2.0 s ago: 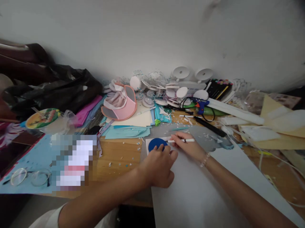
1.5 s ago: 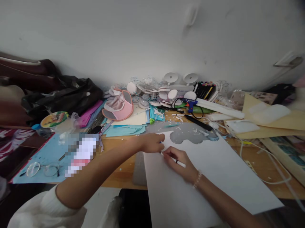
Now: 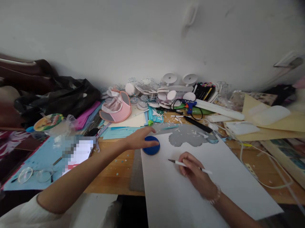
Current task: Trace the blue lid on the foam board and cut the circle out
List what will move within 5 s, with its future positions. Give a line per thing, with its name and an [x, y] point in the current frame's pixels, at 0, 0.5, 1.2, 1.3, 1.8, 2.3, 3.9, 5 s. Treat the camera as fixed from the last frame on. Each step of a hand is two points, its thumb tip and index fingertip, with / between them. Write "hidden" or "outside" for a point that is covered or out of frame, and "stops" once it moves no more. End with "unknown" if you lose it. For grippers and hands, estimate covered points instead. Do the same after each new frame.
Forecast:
round blue lid: [152, 146] [127, 121] [136, 123] [127, 121] [131, 122] stops
white marker pen: [190, 167] [189, 161] [183, 161] [181, 159] [180, 155] [184, 154] [175, 204] [101, 150]
left hand: [158, 144]/[156, 135] [134, 124]/[127, 117] [143, 125]/[142, 118] [147, 124]/[147, 119] [180, 121]/[180, 118] [177, 115]/[176, 116] [149, 201]/[135, 217] [136, 174]/[136, 174]
right hand: [182, 159]/[179, 164] [181, 154]/[180, 159] [173, 155]/[173, 161] [170, 153]/[171, 158] [170, 151]/[170, 156] [174, 151]/[171, 155] [176, 200]/[161, 187] unknown

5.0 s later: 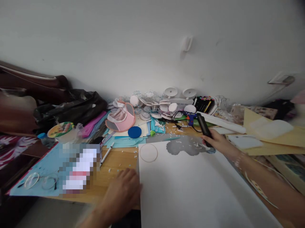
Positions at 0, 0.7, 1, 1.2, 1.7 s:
black utility knife: hidden [229, 153] [221, 167] [198, 186] [188, 173]
left hand: [138, 184]/[138, 185] outside/[180, 197] [175, 210]/[180, 188] [191, 208]/[189, 176] [187, 174]/[192, 163]

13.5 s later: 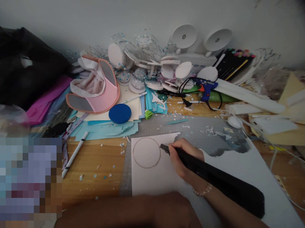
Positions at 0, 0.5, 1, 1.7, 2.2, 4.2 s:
black utility knife: [212, 176] [207, 169] [216, 164] [189, 155] [188, 156] [192, 161]
right hand: [171, 149]/[171, 154] [169, 146]/[174, 157] [175, 144]/[176, 151] [163, 162]/[158, 160] [163, 159]/[159, 161] [161, 169]/[170, 167]

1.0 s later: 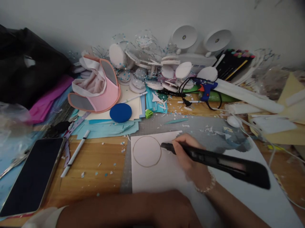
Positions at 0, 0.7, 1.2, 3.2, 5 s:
black utility knife: [214, 161] [188, 153] [187, 154] [191, 159] [191, 187]
right hand: [175, 143]/[176, 149] [163, 159]/[158, 158] [163, 157]/[158, 159] [161, 166]/[170, 164] [157, 175]/[151, 166]

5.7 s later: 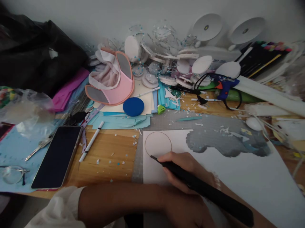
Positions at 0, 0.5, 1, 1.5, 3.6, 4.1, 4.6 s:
black utility knife: [203, 187] [202, 194] [210, 190] [206, 164] [175, 189] [181, 191] [234, 169]
right hand: [167, 171]/[159, 166] [168, 173]/[159, 171] [175, 172]/[164, 173] [177, 166]/[170, 162] [154, 167]/[150, 166] [157, 169]/[155, 173] [182, 158]/[183, 153]

